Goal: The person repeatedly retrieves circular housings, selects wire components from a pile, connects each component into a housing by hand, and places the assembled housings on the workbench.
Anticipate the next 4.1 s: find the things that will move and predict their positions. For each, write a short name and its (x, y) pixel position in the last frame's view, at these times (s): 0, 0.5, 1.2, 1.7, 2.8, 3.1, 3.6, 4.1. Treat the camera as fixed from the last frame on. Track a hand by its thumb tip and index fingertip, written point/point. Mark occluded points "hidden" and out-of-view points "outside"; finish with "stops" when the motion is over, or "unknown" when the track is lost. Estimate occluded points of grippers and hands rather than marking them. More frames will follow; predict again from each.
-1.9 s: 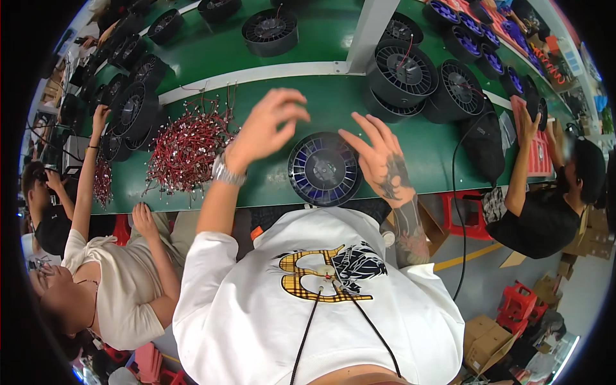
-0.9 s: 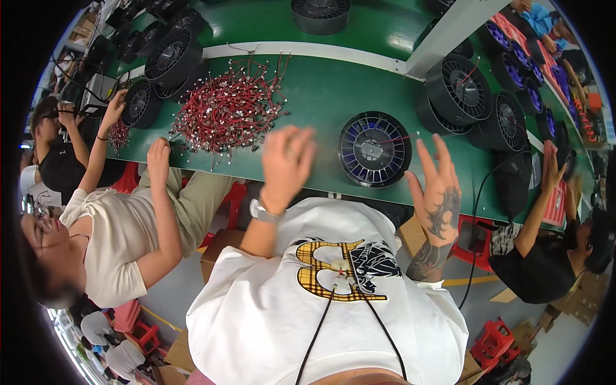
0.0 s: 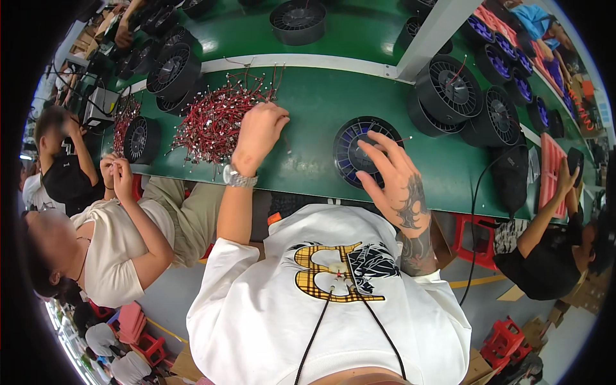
red wire with connector: (276, 98) (290, 135) (306, 144) (357, 142) (375, 128) stops
red wire with connector: hidden (321, 103) (338, 113) stops
left hand: (284, 119)/(287, 110) (287, 138)/(288, 127) (302, 148)/(302, 134) (350, 152)/(354, 133) (349, 140)/(370, 136) (349, 144)/(369, 138) stops
right hand: (363, 173)/(363, 143) (317, 152)/(309, 126) (311, 168)/(311, 155) (368, 153)/(366, 143) (381, 128)/(383, 124) (382, 127)/(383, 124) (382, 126)/(385, 123) (383, 125)/(388, 120)

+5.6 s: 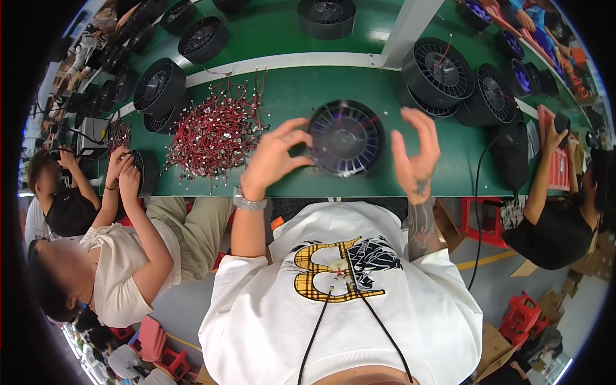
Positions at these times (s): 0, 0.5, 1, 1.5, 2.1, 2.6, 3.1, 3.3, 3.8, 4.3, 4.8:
black circular fan housing: (345, 138) (250, 30) (194, 48) stops
black circular fan housing: (326, 16) (326, 16) (326, 16) (326, 16) (326, 16) (326, 16) (274, 17) (295, 32) (347, 154) (349, 152) (352, 152)
red wire with connector: (314, 114) (314, 114) (317, 118) (313, 133) (323, 144) (321, 142) (343, 176) (359, 188) (345, 143) (342, 128) (346, 123)
left hand: (308, 160)/(308, 144) (240, 51)/(229, 43) (289, 93)/(287, 83) (314, 131)/(314, 125) (314, 140)/(320, 137) (321, 148)/(322, 140) (277, 37)/(272, 26) (285, 54)/(280, 47) (322, 173)/(325, 159) (343, 157)/(346, 136) (345, 156)/(346, 137)
right hand: (396, 132)/(401, 114) (339, 154)/(336, 137) (321, 111)/(320, 105) (330, 127)/(323, 121) (332, 133)/(325, 130) (337, 129)/(333, 120) (374, 127)/(373, 117) (385, 136)/(384, 126) (357, 128)/(356, 122) (355, 122)/(354, 116) (355, 119)/(360, 113)

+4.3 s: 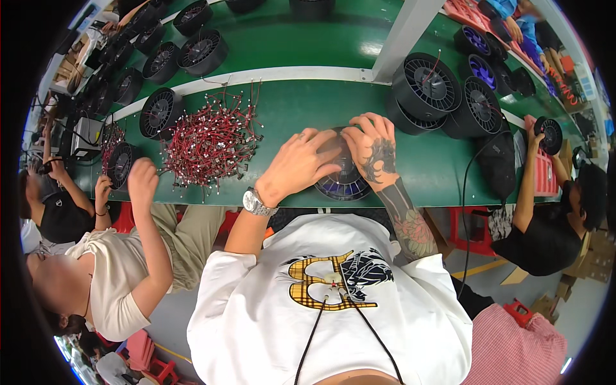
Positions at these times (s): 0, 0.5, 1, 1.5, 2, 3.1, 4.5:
black circular fan housing: (343, 164) (345, 163) (346, 162) (344, 159) (331, 123) (246, 40) (246, 40)
black circular fan housing: (426, 85) (426, 85) (426, 85) (426, 85) (426, 85) (359, 155) (360, 155)
red wire with connector: hidden hidden hidden hidden hidden (254, 110) (302, 161)
left hand: (335, 170)/(338, 150) (336, 169)/(338, 151) (336, 166)/(338, 150) (318, 172)/(325, 162) (298, 146)/(292, 132) (265, 138)/(257, 136) (301, 147)/(303, 139)
right hand: (347, 136)/(347, 130) (347, 133)/(352, 127) (349, 131)/(352, 126) (351, 130)/(355, 124) (415, 119)/(420, 105) (335, 184)/(334, 174) (301, 188)/(298, 180)

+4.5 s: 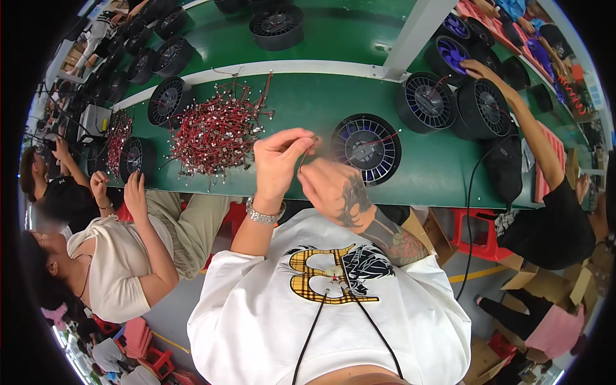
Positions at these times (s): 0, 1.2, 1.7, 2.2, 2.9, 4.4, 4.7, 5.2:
black circular fan housing: (366, 150) (351, 157) (351, 157) (352, 156) (355, 155) (355, 148) (338, 73) (306, 27)
black circular fan housing: (426, 102) (426, 102) (426, 102) (426, 102) (426, 102) (426, 102) (433, 102) (392, 138)
red wire with connector: (307, 154) (350, 130) (348, 126) (348, 126) (351, 126) hidden hidden hidden
left hand: (306, 140)/(309, 132) (324, 146)/(337, 126) (324, 152)/(347, 140) (328, 154)/(346, 142) (328, 155)/(345, 143) (320, 176)/(319, 162) (305, 96)/(298, 83) (296, 47)/(294, 36)
right hand: (305, 180)/(303, 173) (361, 131)/(360, 126) (354, 127)/(354, 122) (354, 128)/(355, 124) (355, 125)/(357, 119) (367, 123)/(368, 105) (422, 134)/(426, 122) (398, 163)/(395, 152)

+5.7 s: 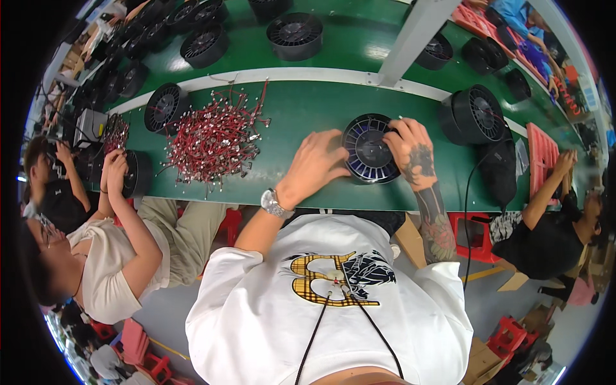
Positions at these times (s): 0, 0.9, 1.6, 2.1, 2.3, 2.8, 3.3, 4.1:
red wire with connector: hidden (264, 95) (316, 171) (327, 158) (324, 160) (333, 168) (338, 176) (349, 184)
left hand: (345, 172)/(344, 156) (268, 116)/(265, 111) (312, 173)/(308, 168) (320, 167)/(324, 154) (318, 165)/(321, 155) (324, 173)/(327, 158) (337, 172)/(330, 137) (346, 182)/(335, 134)
right hand: (389, 143)/(388, 136) (400, 158)/(403, 135) (329, 164)/(322, 153) (338, 162)/(334, 153) (334, 168)/(331, 160) (339, 181)/(336, 170) (348, 166)/(347, 159) (349, 172)/(345, 164)

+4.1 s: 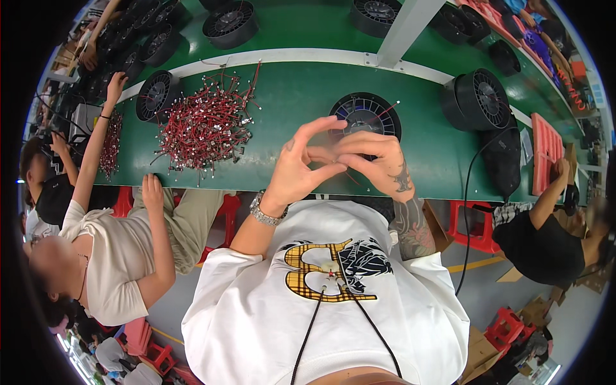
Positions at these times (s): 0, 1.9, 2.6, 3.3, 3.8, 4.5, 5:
black circular fan housing: (366, 124) (358, 141) (359, 139) (359, 139) (352, 137) (246, 30) (228, 26)
black circular fan housing: (374, 15) (374, 15) (374, 15) (374, 15) (374, 15) (374, 15) outside
red wire with connector: (345, 168) (351, 109) (351, 107) (351, 105) hidden hidden hidden
left hand: (341, 166)/(329, 115) (325, 129)/(343, 113) (326, 135)/(348, 119) (327, 136)/(346, 121) (311, 150)/(321, 144) (244, 52)/(233, 46) (290, 30)/(290, 12)
right hand: (344, 156)/(339, 148) (356, 109)/(358, 104) (356, 109)/(357, 106) (356, 105)/(359, 96) (353, 108)/(357, 95) (472, 126)/(489, 114) (445, 123)/(464, 105)

